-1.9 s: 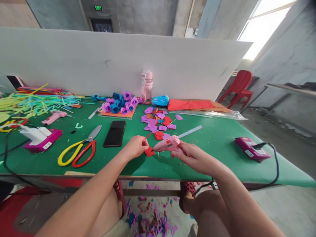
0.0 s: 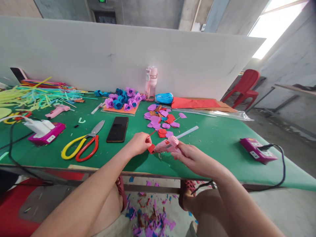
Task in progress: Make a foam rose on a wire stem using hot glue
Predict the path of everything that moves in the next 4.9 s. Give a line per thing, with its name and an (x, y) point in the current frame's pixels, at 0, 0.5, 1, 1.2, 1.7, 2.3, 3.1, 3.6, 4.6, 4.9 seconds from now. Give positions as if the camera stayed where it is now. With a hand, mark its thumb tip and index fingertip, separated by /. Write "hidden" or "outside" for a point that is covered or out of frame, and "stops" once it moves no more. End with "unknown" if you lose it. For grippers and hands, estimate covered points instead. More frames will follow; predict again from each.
pink hot glue gun: (169, 145) (169, 145) (170, 144) (171, 144) (172, 143) (173, 143) (174, 143) (172, 143) (174, 143) (179, 140)
right hand: (172, 152)/(169, 154) (173, 152)/(172, 155) (174, 151)/(172, 154) (175, 151)/(172, 154) (176, 150)/(173, 152) (176, 150)/(174, 153) (177, 150)/(175, 152) (175, 151)/(173, 155) (176, 149)/(174, 153) (181, 147)/(183, 153)

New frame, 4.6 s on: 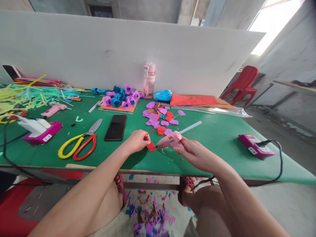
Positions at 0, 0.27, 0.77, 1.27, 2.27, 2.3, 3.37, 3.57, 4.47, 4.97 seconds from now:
pink hot glue gun: (172, 140) (177, 137) (206, 128) (207, 135) stops
red foam petal: (151, 147) (151, 147) (155, 146) (159, 146) (178, 126) (178, 125) (173, 129) stops
wire stem with red bud: (148, 134) (147, 134) (144, 131) (147, 129) (158, 128) (157, 130) (161, 142) stops
left hand: (148, 142)/(150, 145) (149, 143)/(149, 145) (156, 141)/(151, 142) (159, 141)/(156, 142) (160, 131)/(162, 134) (160, 131)/(162, 133) (170, 138)/(164, 144) (170, 138)/(164, 144) (169, 140)/(163, 145) (168, 140)/(163, 145)
right hand: (175, 146)/(173, 150) (179, 144)/(181, 150) (202, 133)/(202, 138) (201, 132)/(205, 136) (179, 122)/(179, 126) (179, 122)/(178, 126) (173, 126)/(174, 130) (173, 126)/(174, 129) (173, 126)/(174, 130) (173, 126)/(171, 129)

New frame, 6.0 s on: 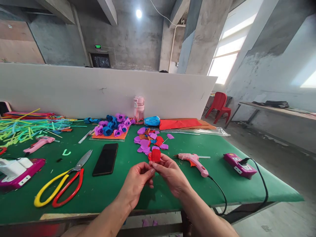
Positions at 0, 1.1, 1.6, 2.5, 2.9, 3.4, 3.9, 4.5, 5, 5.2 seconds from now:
red foam petal: (156, 155) (151, 160) (152, 160) (151, 159) (151, 158) (149, 157) (148, 156) stops
left hand: (159, 168)/(154, 173) (150, 164)/(151, 163) (149, 164)/(151, 165) (150, 165)/(150, 165) (151, 164)/(150, 164) (149, 161)/(146, 162) (148, 160)/(148, 164) (148, 161)/(145, 167) (143, 158)/(146, 160) (145, 158)/(147, 162)
right hand: (153, 164)/(152, 156) (151, 170)/(152, 161) (152, 171)/(151, 163) (150, 171)/(150, 163) (152, 171)/(151, 164) (150, 170)/(150, 171) (149, 171)/(148, 172) stops

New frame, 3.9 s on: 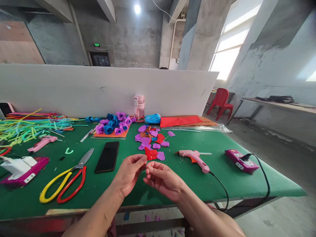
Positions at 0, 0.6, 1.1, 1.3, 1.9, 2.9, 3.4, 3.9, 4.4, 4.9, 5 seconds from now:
red foam petal: (149, 153) (146, 153) (146, 152) (146, 153) (144, 154) (148, 149) (143, 152) (145, 152) (144, 149) (157, 157) (157, 157)
wire stem with red bud: (148, 167) (148, 168) (148, 166) (148, 167) (146, 169) (152, 166) (147, 170) (148, 170) (149, 163) (155, 174) (155, 174)
left hand: (149, 157)/(148, 161) (148, 158)/(145, 163) (144, 154)/(147, 157) (145, 155)/(148, 158) (148, 158)/(145, 164) (142, 153)/(146, 153) (148, 157)/(146, 162) (148, 158)/(147, 160) (151, 156)/(151, 161) (160, 167)/(159, 173) (161, 168)/(159, 174)
right hand: (149, 168)/(148, 169) (149, 169)/(147, 170) (149, 168)/(147, 170) (150, 168)/(147, 170) (147, 171)/(144, 174) (152, 165)/(150, 168) (148, 170)/(146, 175) (150, 169)/(148, 173) (153, 164)/(149, 171) (160, 160)/(158, 165) (160, 160)/(159, 165)

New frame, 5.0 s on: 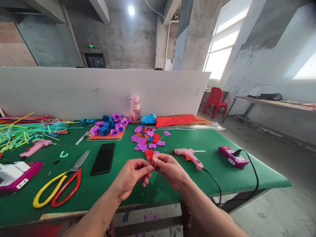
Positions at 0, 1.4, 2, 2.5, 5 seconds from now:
red foam petal: (151, 156) (151, 155) (152, 154) (153, 153) (141, 151)
wire stem with red bud: (149, 173) (149, 171) (149, 171) (151, 170) (137, 169)
left hand: (154, 166)/(153, 172) (156, 167)/(154, 172) (156, 167)/(153, 171) (157, 166)/(154, 171) (143, 156)/(141, 161)

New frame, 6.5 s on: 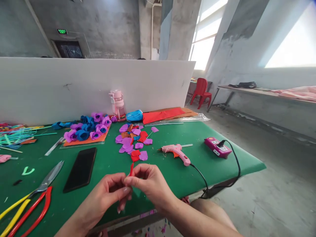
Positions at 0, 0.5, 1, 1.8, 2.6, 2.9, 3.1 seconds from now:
red foam petal: (132, 169) (132, 186) (120, 159) (111, 155) stops
wire stem with red bud: (129, 188) (127, 200) (114, 180) (106, 177) (106, 180) stops
left hand: (132, 188)/(132, 193) (132, 203)/(125, 204) (120, 171)/(118, 177) (113, 163)/(113, 168) (113, 166)/(114, 171) stops
right hand: (125, 180)/(130, 181) (126, 194)/(125, 198) (148, 149)/(150, 155) (138, 151)/(137, 152) stops

